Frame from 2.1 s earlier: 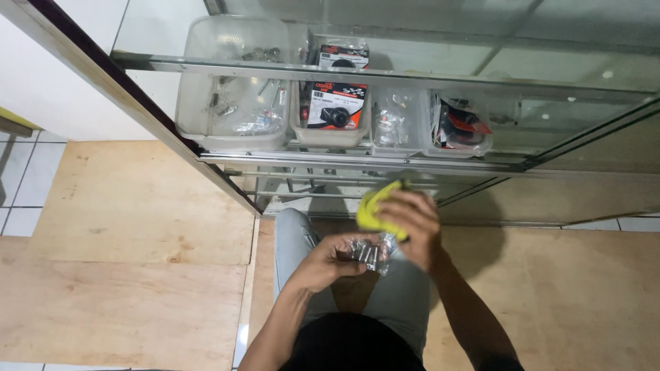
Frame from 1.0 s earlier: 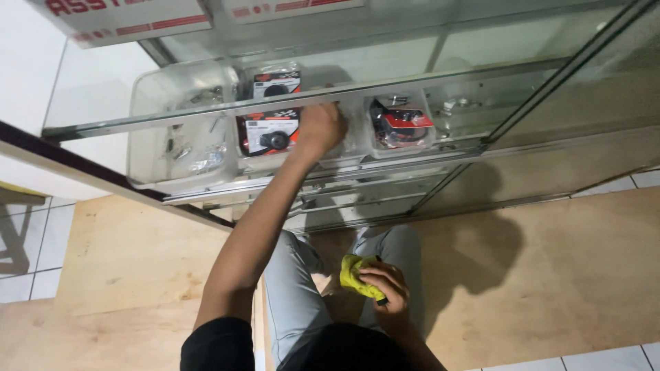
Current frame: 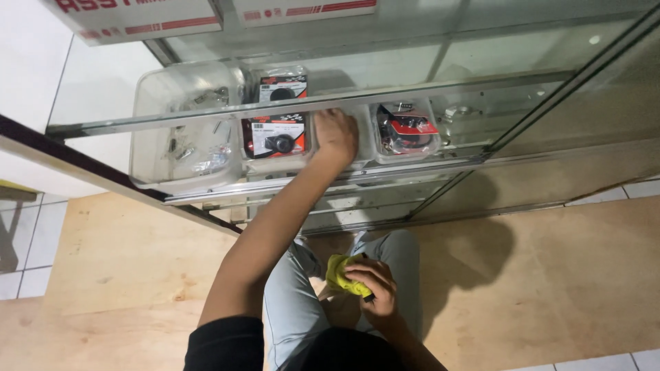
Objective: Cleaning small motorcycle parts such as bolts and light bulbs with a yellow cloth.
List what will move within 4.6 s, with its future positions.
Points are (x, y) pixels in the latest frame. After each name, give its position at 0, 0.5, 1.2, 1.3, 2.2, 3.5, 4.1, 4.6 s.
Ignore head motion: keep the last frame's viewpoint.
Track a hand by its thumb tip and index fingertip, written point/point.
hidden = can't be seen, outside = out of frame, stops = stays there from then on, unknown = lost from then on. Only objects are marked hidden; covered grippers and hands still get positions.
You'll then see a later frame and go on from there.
yellow cloth: (345, 274) (337, 275) (349, 279) (355, 279) (338, 252) (335, 277) (366, 230) (356, 247)
long silver bolt: (218, 127) (218, 127) hidden hidden (318, 285) (305, 257) (323, 267) (320, 261)
left hand: (347, 129)/(337, 126) (322, 142)/(323, 136) (203, 127)/(202, 136) (202, 129)/(202, 139) (317, 293)/(323, 309) (297, 275)/(310, 285) (312, 287)/(319, 297) (314, 283)/(324, 295)
right hand: (352, 287)/(346, 274) (347, 286)/(339, 273) (360, 297)/(354, 278) (370, 297)/(359, 278) (334, 269)/(340, 270) (345, 275)/(335, 256) (361, 236)/(362, 226) (343, 249)/(356, 244)

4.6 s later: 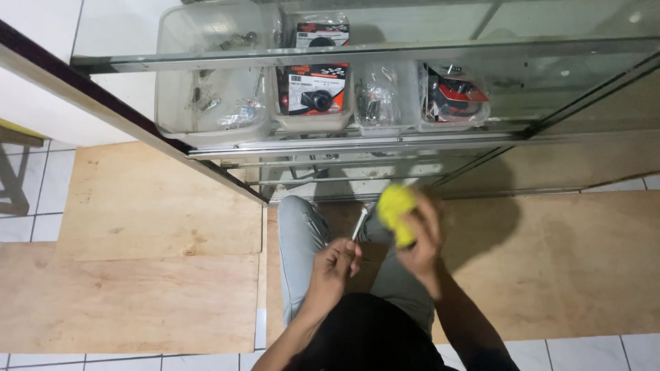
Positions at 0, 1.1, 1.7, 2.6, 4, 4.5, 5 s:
yellow cloth: (397, 212) (357, 257) (387, 207) (395, 202) (420, 198) (414, 213) (412, 217)
long silver bolt: (359, 225) hidden (360, 238) (368, 235) (371, 243) (373, 242) (365, 231)
left hand: (352, 246)/(362, 258) (353, 263)/(360, 258) (346, 254)/(340, 265) (362, 260)/(366, 267) (357, 260)/(353, 277) (355, 257)/(346, 271) (351, 247)/(351, 264)
right hand: (381, 215)/(398, 209) (348, 265)/(356, 256) (374, 212)/(392, 205) (383, 204)/(396, 199) (414, 203)/(427, 201) (419, 220)/(421, 212) (411, 218)/(415, 214)

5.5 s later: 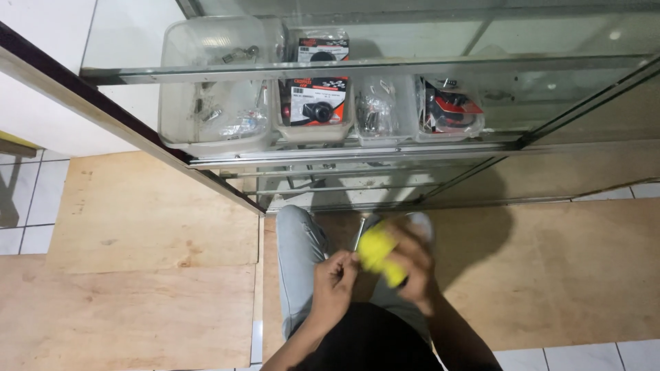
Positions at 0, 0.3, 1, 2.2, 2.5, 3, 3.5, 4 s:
yellow cloth: (378, 254) (423, 220) (365, 262) (383, 257) (406, 211) (399, 222) (381, 253) (363, 259)
long silver bolt: (359, 235) (372, 258) hidden (361, 245) (364, 254) (359, 247) (359, 242) (355, 230)
left hand: (356, 261)/(360, 268) (362, 279)/(363, 288) (364, 271)/(359, 264) (347, 260)/(340, 277) (346, 266)/(340, 285) (353, 267)/(350, 291) (355, 267)/(353, 274) (349, 270)/(353, 277)
right hand: (373, 261)/(380, 253) (413, 235)/(421, 229) (355, 267)/(367, 259) (374, 257)/(386, 258) (402, 214)/(412, 207) (398, 226)/(403, 222) (375, 260)/(386, 254) (356, 268)/(365, 260)

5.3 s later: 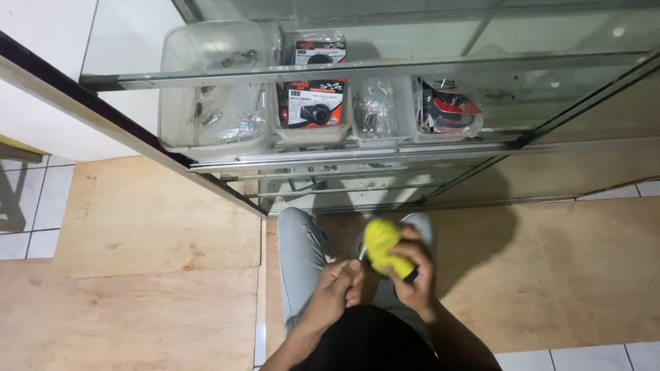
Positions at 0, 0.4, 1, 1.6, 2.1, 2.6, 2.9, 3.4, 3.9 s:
yellow cloth: (385, 246) (403, 243) (431, 252) (409, 252) (413, 253) (424, 262) (415, 256) (402, 254) (394, 255)
long silver bolt: (362, 254) (354, 169) hidden hidden hidden hidden hidden hidden hidden
clear bag of small light bulbs: (211, 120) (211, 120) (211, 120) hidden hidden hidden (231, 194) (315, 244) (325, 243)
left hand: (356, 264)/(354, 285) (350, 188)/(343, 201) (372, 103)/(369, 111) (218, 101)/(216, 101) (205, 111)/(202, 117) (214, 105)/(209, 111) (219, 193)/(217, 196) (311, 245)/(315, 227) (333, 254)/(318, 223)
right hand: (382, 266)/(389, 251) (402, 260)/(405, 243) (431, 266)/(434, 251) (412, 268)/(413, 252) (416, 266)/(419, 251) (426, 274)/(430, 259) (420, 269)/(421, 253) (404, 267)/(404, 251) (396, 267)/(397, 251)

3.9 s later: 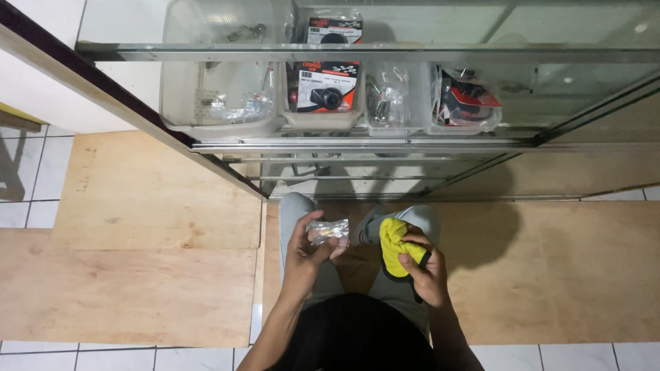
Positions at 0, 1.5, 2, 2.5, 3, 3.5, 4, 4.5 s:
yellow cloth: (398, 246) (347, 255) (342, 258) (340, 259) (344, 250) (345, 254) (344, 256) (353, 249)
clear bag of small light bulbs: (329, 232) (347, 218) (346, 221) (346, 220) (348, 218) (349, 218) (345, 218) (339, 218)
left hand: (336, 243)/(322, 211) (331, 235)/(340, 221) (332, 237)/(339, 222) (329, 240)/(339, 226) (337, 251)/(341, 230) (340, 244)/(342, 223) (327, 233)/(339, 224) (321, 232)/(335, 220)
right hand: (399, 259)/(401, 243) (335, 260)/(344, 251) (329, 264)/(335, 257) (332, 270)/(331, 261) (340, 257)/(338, 251) (335, 261)/(336, 253) (333, 271)/(334, 260) (337, 254)/(347, 245)

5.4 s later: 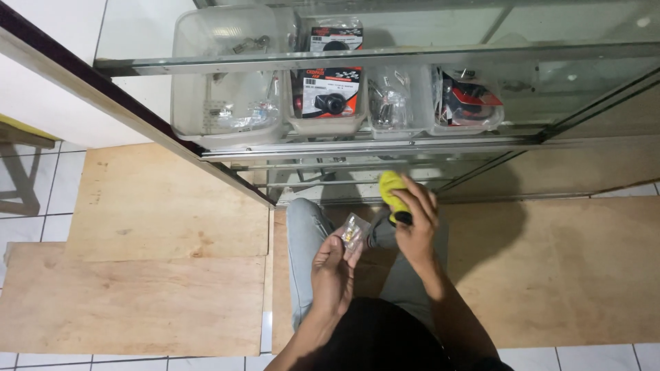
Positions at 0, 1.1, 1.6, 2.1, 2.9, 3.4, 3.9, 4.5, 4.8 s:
yellow cloth: (394, 195) (378, 218) (384, 218) (390, 208) (376, 205) (367, 222) (362, 223) (366, 222) (399, 197)
clear bag of small light bulbs: (351, 233) (344, 227) (346, 229) (349, 224) (353, 205) (363, 197) (364, 197) (363, 196) (353, 207)
left hand: (335, 239)/(350, 227) (327, 234)/(341, 221) (328, 237)/(343, 224) (331, 233)/(346, 221) (339, 214)/(345, 204) (347, 218)/(354, 210) (348, 218)/(353, 208) (346, 218)/(352, 214) (336, 213)/(344, 207)
right hand: (400, 209)/(394, 191) (374, 220)/(377, 213) (380, 224)/(386, 216) (387, 215)/(391, 205) (382, 212)/(376, 206) (379, 229)/(366, 220) (365, 230)/(359, 225) (371, 242)/(363, 220) (399, 207)/(397, 194)

